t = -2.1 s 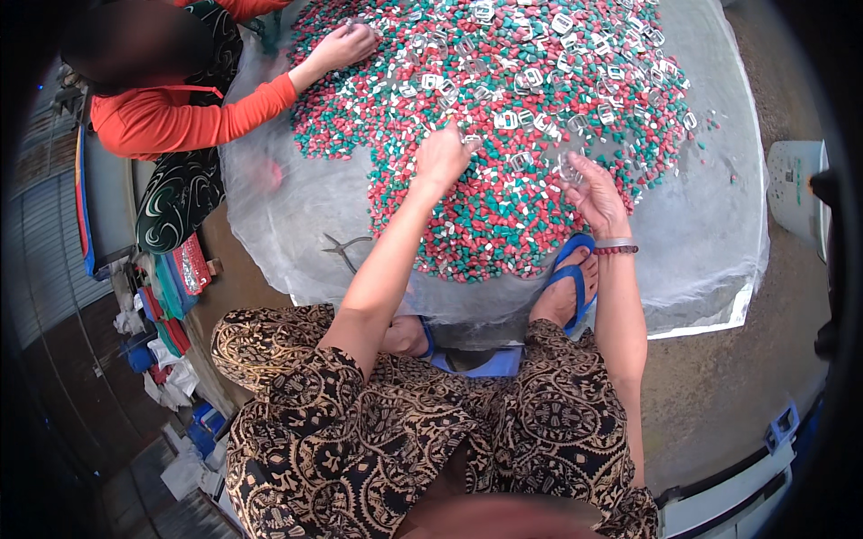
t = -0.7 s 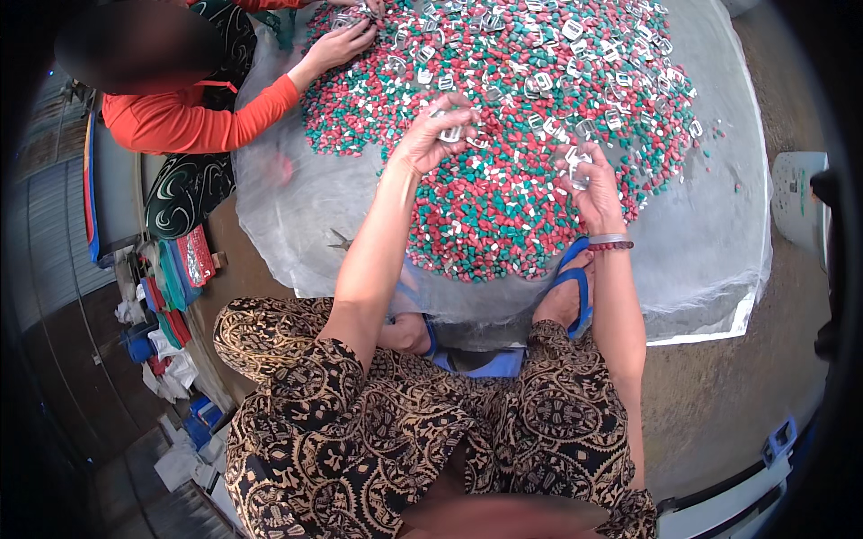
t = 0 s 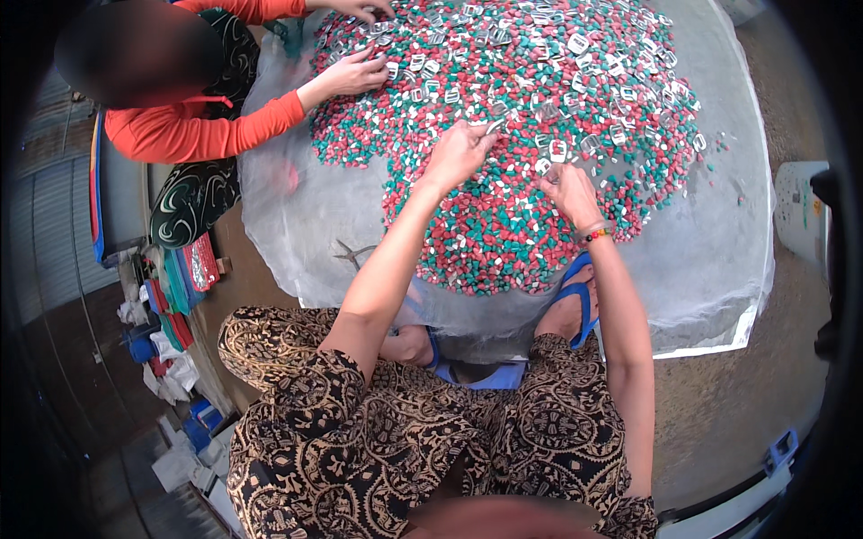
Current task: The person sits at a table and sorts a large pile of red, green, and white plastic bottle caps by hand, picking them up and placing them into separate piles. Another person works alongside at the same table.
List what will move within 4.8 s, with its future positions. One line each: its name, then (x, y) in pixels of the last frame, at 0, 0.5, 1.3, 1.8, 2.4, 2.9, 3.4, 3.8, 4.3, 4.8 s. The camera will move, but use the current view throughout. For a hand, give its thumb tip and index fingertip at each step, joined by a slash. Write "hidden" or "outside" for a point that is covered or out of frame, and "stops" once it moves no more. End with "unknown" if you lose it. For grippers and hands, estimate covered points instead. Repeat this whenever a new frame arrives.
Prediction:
handful of silver buckles: (485, 128) (519, 142) (500, 170) (550, 131) (518, 171) (560, 186) (549, 189) (559, 200) (570, 187) (555, 202)
handful of silver buckles: (550, 172) (547, 173) (580, 184) (587, 195) (580, 187) (576, 184) (568, 190) (576, 191) (586, 192) (584, 193)
left hand: (496, 141)/(492, 131) (504, 98)/(516, 120) (510, 148)/(520, 143) (562, 158)/(560, 143) (535, 157)/(545, 138) (567, 187)/(565, 179) (558, 203)/(554, 191) (573, 169)/(571, 180) (578, 173)/(566, 180) (574, 183)/(571, 186)
right hand: (542, 179)/(552, 169) (544, 182)/(554, 177) (571, 188)/(568, 185) (590, 182)/(581, 185) (579, 183)/(577, 181) (579, 187)/(574, 191) (569, 198)/(566, 202) (593, 188)/(590, 178) (587, 182)/(584, 184) (586, 185)/(585, 183)

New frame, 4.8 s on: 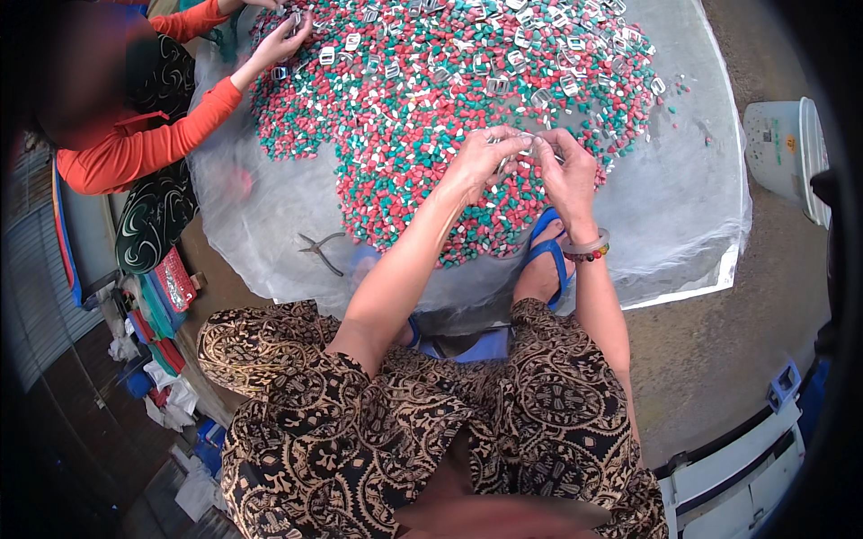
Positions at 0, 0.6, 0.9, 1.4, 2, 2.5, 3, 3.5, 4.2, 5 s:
handful of silver buckles: (510, 162) (516, 142) (513, 148) (520, 140) (491, 81) (442, 129) (435, 72) (479, 144) hidden hidden
handful of silver buckles: (539, 148) (540, 138) (557, 140) (586, 145) (620, 153) (535, 118) (580, 144) (558, 136) hidden hidden
left hand: (527, 140)/(525, 143) (527, 142)/(530, 135) (518, 137)/(523, 147) (532, 136)/(531, 127) (500, 88)/(490, 76) (440, 109)/(451, 112) (448, 78)/(434, 75) (460, 119)/(480, 113) outside (484, 146)/(492, 131)
right hand: (540, 140)/(539, 138) (544, 141)/(540, 136) (536, 142)/(532, 132) (550, 138)/(544, 130) (623, 126)/(617, 112) (536, 119)/(541, 108) (581, 131)/(570, 115) (562, 119)/(549, 98) (649, 112)/(646, 84) (520, 139)/(511, 120)

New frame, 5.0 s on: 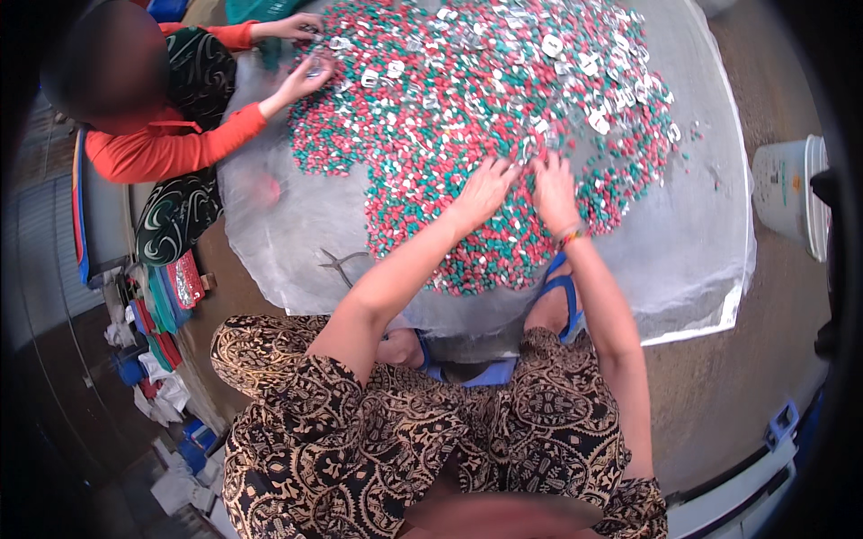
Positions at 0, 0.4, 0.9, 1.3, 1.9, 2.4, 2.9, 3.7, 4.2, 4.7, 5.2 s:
handful of silver buckles: hidden hidden hidden (516, 141) (507, 138) (525, 137) (541, 136) (404, 129) (460, 170) (391, 140) (424, 118)
left hand: (510, 183)/(518, 169) (471, 118)/(479, 119) (518, 167)/(504, 160) (535, 120)/(542, 127) (525, 116)/(529, 123) (554, 154)/(566, 139) (541, 152)/(546, 143) (414, 112)/(425, 95) (471, 174)/(465, 168) (406, 142)/(394, 137) (435, 129)/(427, 119)
right hand: (543, 178)/(536, 160) (544, 160)/(544, 132) (582, 162)/(590, 127) (611, 156)/(603, 135) (556, 161)/(562, 149) (589, 166)/(581, 147) (579, 175)/(580, 175) (527, 182)/(532, 159) (519, 182)/(510, 169) (545, 174)/(537, 174) (533, 176)/(528, 180)

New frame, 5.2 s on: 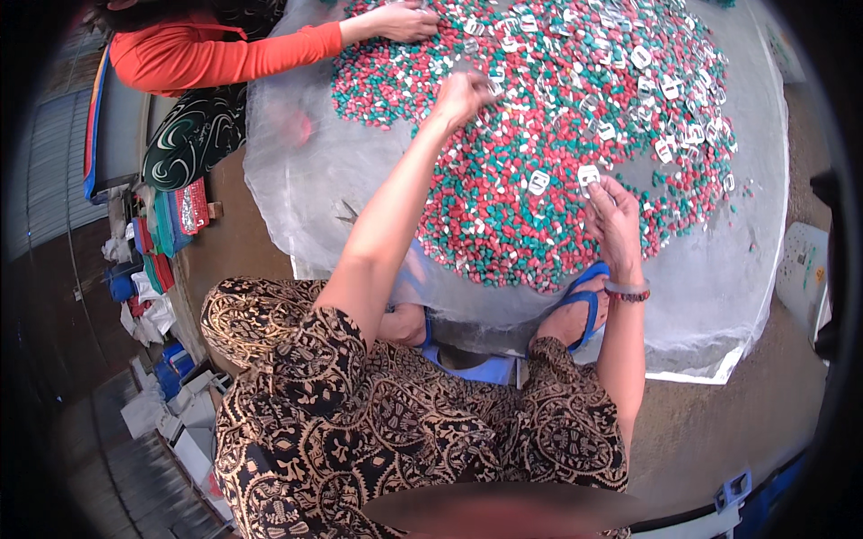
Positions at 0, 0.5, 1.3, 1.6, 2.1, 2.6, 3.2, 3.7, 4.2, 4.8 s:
metal pliers: (349, 216) (349, 216) (349, 216) (349, 216) (349, 216) (349, 216) (375, 205) (272, 214) (308, 183) (361, 193)
handful of silver buckles: (485, 89) (511, 128) (527, 165) (564, 201) outside hidden hidden hidden hidden hidden
silver metal buckle: (588, 175) (610, 174) (582, 184) (594, 185) (670, 196) (654, 196) (628, 254) (379, 174) (457, 171) (484, 177)
interlocked silver buckles: hidden (537, 141) (527, 200) stops
left hand: (494, 103)/(488, 90) (529, 138)/(526, 137) (537, 182)/(537, 169) (547, 161)/(575, 177) outside (349, 138)/(349, 134) (385, 228)/(383, 229) (282, 243)/(292, 215) (297, 190)/(314, 135) (373, 212)/(386, 150)
right hand: (592, 183)/(585, 186) (611, 184)/(603, 176) (587, 195)/(583, 191) (594, 198)/(594, 184) (667, 207)/(666, 193) (652, 203)/(649, 193) (627, 258)/(629, 241) (381, 167)/(379, 145) (469, 172)/(457, 146) (499, 173)/(486, 158)

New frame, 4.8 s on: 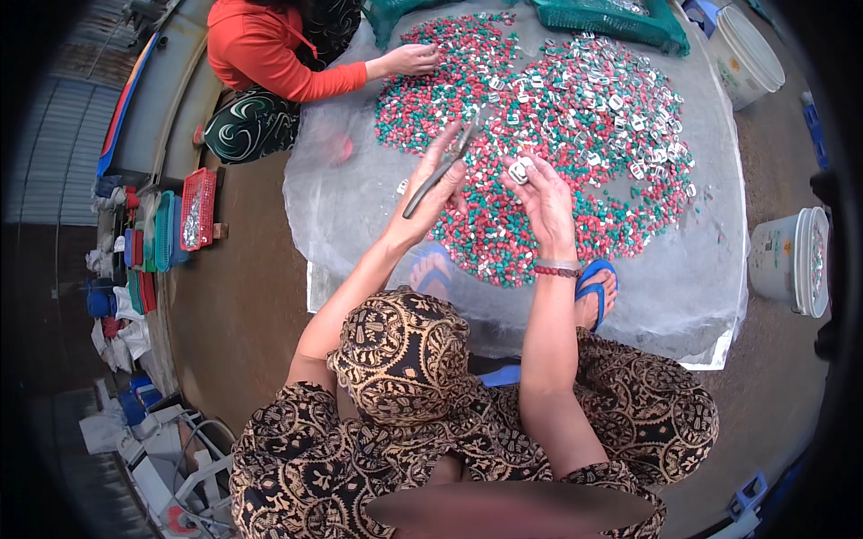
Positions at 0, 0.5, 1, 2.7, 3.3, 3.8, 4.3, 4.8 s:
metal pliers: (456, 151) (469, 168) (484, 197) (469, 225) (465, 211) (460, 232) (472, 212) (463, 213)
silver metal buckle: (520, 170) (525, 169) (519, 184) (497, 214) (485, 205) (480, 225) (499, 192) (473, 196)
left hand: (463, 164)/(463, 137) (481, 172)/(484, 159) (490, 201)/(480, 193) (477, 224)/(468, 225) (472, 217)/(465, 210) (467, 228)/(456, 229) (475, 216)/(463, 216) (464, 211)/(457, 203)
right hand: (532, 165)/(521, 158) (534, 164)/(524, 157) (526, 171)/(515, 166) (501, 199)/(491, 202) (495, 191)/(484, 190) (484, 209)/(475, 209) (504, 197)/(498, 189) (488, 191)/(478, 185)

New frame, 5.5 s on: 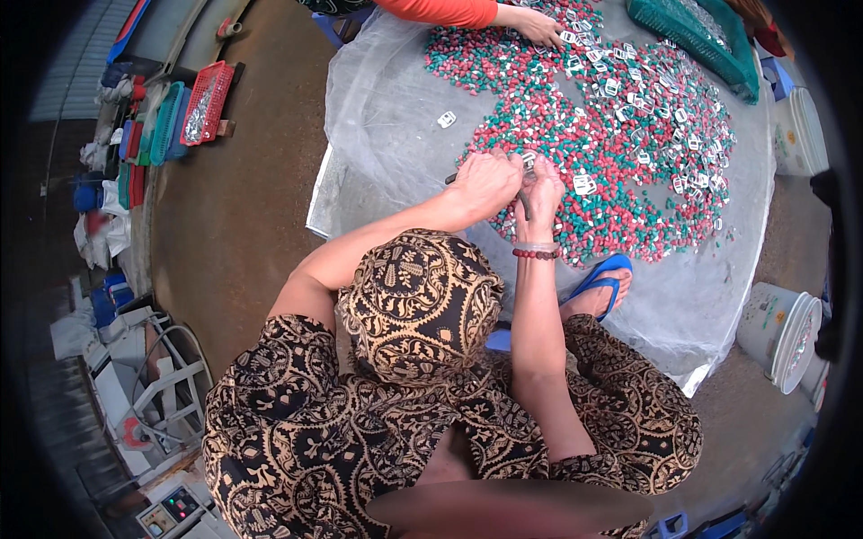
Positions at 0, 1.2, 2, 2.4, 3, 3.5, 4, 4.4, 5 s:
metal pliers: (512, 171) (531, 177) (532, 166) (530, 170) (529, 165) (522, 160) (517, 161) (521, 173) (532, 170)
interlocked silver buckles: (584, 183) (580, 173) (553, 155) (551, 161) (550, 152) (566, 168) (581, 184) (571, 174) (557, 159)
left hand: (512, 175)/(508, 165) (537, 183)/(525, 174) (532, 173)/(524, 167) (530, 178)/(523, 173) (530, 174)/(520, 170) (526, 163)/(519, 158) (534, 166)/(523, 157) (533, 177)/(525, 165) (535, 175)/(526, 167)
right hand: (541, 158)/(531, 154) (578, 172)/(578, 171) (561, 155)/(555, 149) (557, 162)/(550, 156) (555, 157)/(552, 151) (576, 164)/(572, 149) (623, 177)/(622, 178) (579, 189)/(588, 175) (573, 150)/(562, 149)

